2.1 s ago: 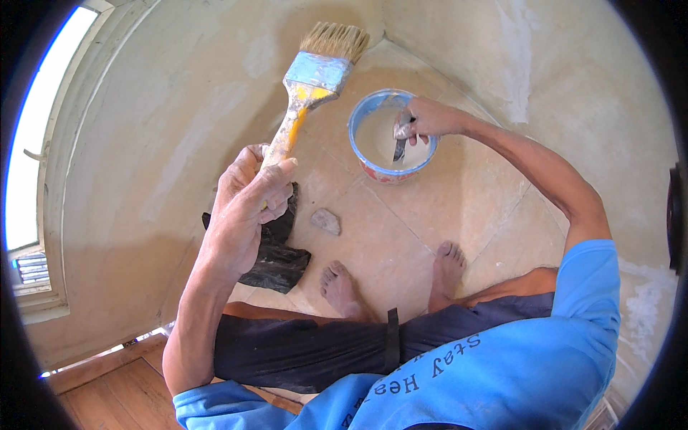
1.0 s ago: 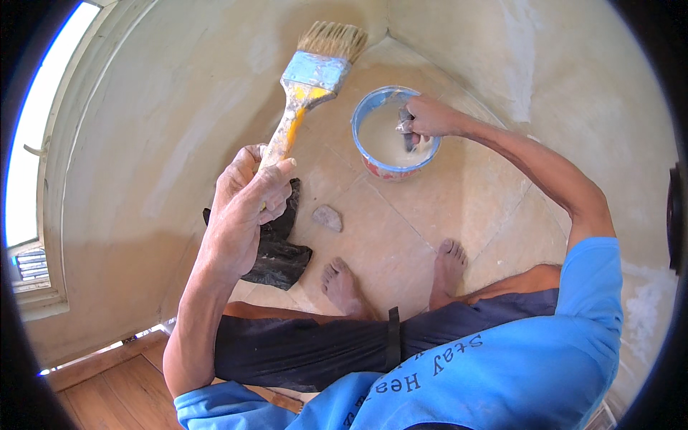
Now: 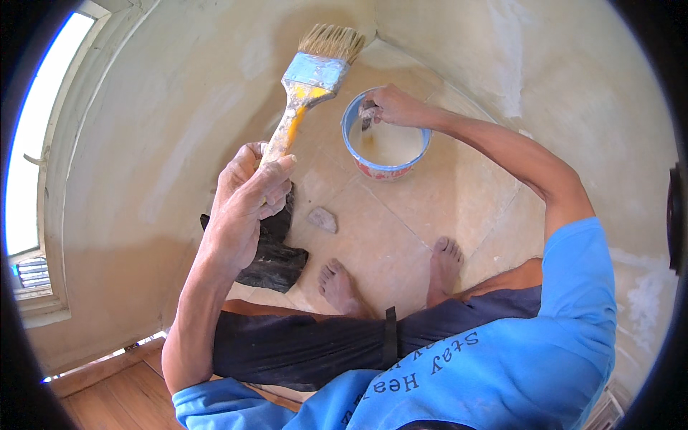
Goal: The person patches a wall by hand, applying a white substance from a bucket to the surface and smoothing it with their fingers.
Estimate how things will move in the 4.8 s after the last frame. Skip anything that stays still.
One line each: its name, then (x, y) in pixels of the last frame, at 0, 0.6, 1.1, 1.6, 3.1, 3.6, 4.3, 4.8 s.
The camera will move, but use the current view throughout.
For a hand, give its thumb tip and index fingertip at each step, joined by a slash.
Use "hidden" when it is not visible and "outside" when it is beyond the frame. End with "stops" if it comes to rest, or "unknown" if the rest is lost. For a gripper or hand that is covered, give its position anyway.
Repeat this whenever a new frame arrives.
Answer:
small putty knife: (368, 115) (379, 110) (398, 139) (397, 116) (383, 137) (400, 111) (405, 124) (382, 112)
right hand: (369, 114)/(366, 111) (384, 107)/(384, 107) (396, 133)/(400, 135) (394, 122)/(401, 123) (381, 130)/(385, 128) (397, 111)/(400, 111) (408, 126)/(406, 126) (385, 114)/(381, 110)

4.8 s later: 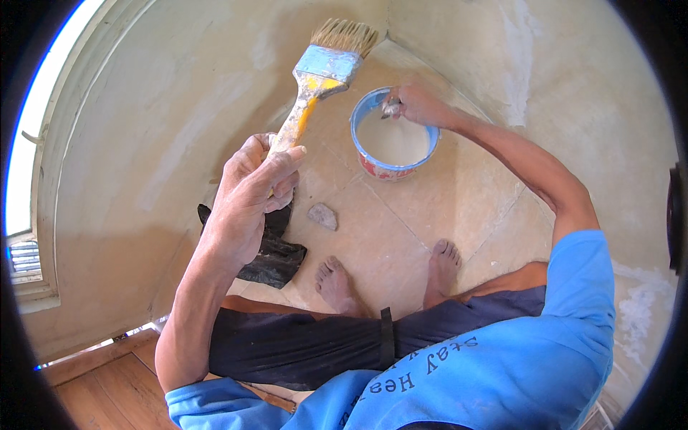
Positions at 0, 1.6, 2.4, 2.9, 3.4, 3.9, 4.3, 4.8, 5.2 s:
paintbrush with yellow handle and blue ferrule: (315, 86) (324, 82) (324, 76) (330, 28) (333, 24) (326, 25) (339, 25) (339, 29) (345, 29)
small putty knife: (389, 110) (399, 93) (396, 106) (402, 123) (406, 112) hidden hidden hidden (394, 112)
left hand: (295, 145)/(291, 154) (303, 141)/(299, 150) (314, 130)/(308, 137) (337, 77)/(327, 88) (332, 84)/(331, 88) (328, 86)/(325, 89) (335, 86)/(333, 88) (337, 87)/(333, 91) (341, 88)/(336, 91)
right hand: (392, 112)/(389, 107) (402, 89)/(401, 92) (404, 104)/(403, 102) (415, 116)/(414, 112) (426, 119)/(428, 117) (425, 123)/(424, 119) (402, 108)/(404, 108) (413, 115)/(416, 113) (409, 112)/(411, 111)

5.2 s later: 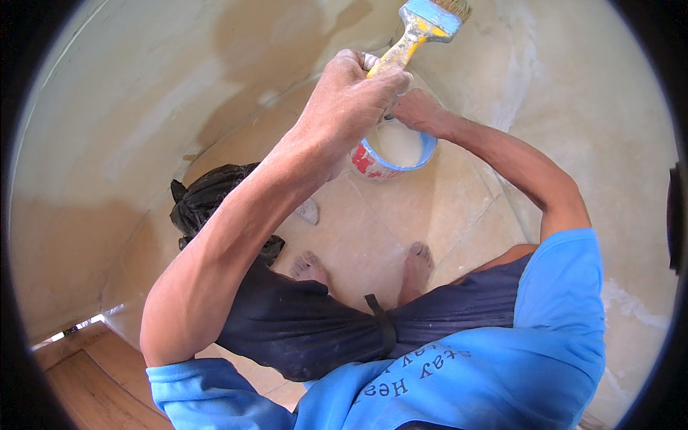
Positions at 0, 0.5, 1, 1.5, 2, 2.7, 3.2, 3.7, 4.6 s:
paintbrush with yellow handle and blue ferrule: (418, 32) (423, 37) (418, 44) (417, 50) (423, 53) (419, 54) stops
small putty knife: (388, 116) (399, 120) (396, 151) hidden hidden hidden hidden (390, 144) (397, 136)
left hand: (405, 79)/(383, 81) (415, 77)/(388, 85) (406, 82)/(383, 92) (397, 90)/(382, 98) (400, 92)/(384, 100) (395, 95)/(379, 100) stops
right hand: (403, 118)/(404, 117) (406, 119)/(409, 118) (403, 139)/(406, 138) (392, 131)/(393, 130) (391, 121)/(390, 119) (397, 118)/(399, 119) (390, 120)/(390, 120) (397, 131)/(395, 129) (403, 123)/(403, 120)

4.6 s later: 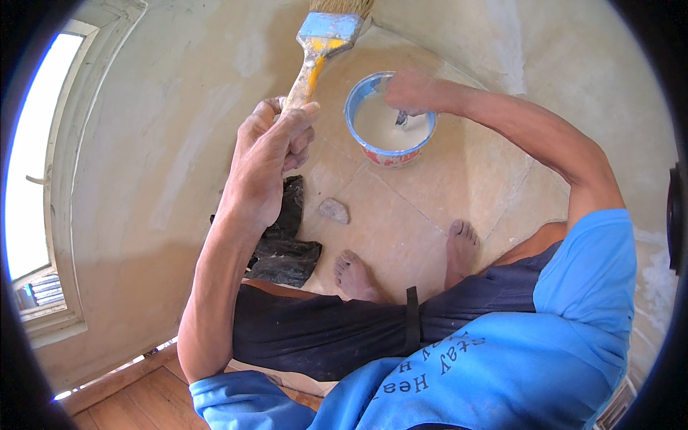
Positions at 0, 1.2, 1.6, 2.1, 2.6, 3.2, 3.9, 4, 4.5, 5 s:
paintbrush with yellow handle and blue ferrule: (319, 49) (314, 49) (311, 50) (314, 54) (314, 56) (310, 58) (316, 58) (318, 58) (312, 51) (290, 57)
small putty knife: (402, 116) (389, 101) (399, 106) (413, 106) (414, 110) (406, 101) hidden hidden hidden (387, 101)
left hand: (308, 102)/(305, 114) (309, 107)/(300, 112) (305, 107)/(297, 113) (306, 108)/(299, 116) (301, 108)/(299, 117) (299, 109)/(299, 117) (303, 109)/(303, 118) (305, 107)/(304, 116) (306, 102)/(300, 113) (300, 96)/(294, 99)
right hand: (403, 101)/(403, 97) (400, 95)/(401, 93) (408, 94)/(409, 93) (424, 94)/(421, 89) (426, 101)/(429, 96) (418, 75)/(415, 72) (397, 97)/(388, 93) (400, 109)/(391, 107) (385, 101)/(384, 98) (403, 96)/(392, 91)

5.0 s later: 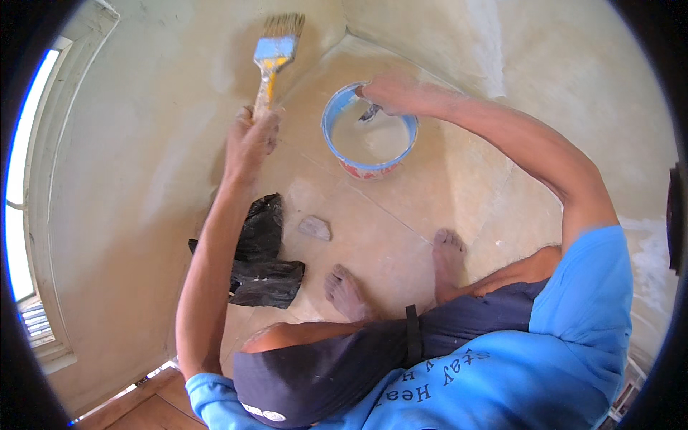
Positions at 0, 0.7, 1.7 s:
paintbrush with yellow handle and blue ferrule: (271, 68) (321, 75) (373, 97)
small putty knife: (370, 112) (395, 121) (445, 158)
blue-rimmed plastic bucket: (370, 129) (372, 129) (426, 159)
left hand: (281, 109)/(274, 113) (329, 108)/(321, 106) (386, 135)/(380, 131)
right hand: (386, 106)/(375, 101) (405, 123)/(395, 112) (454, 163)/(449, 152)

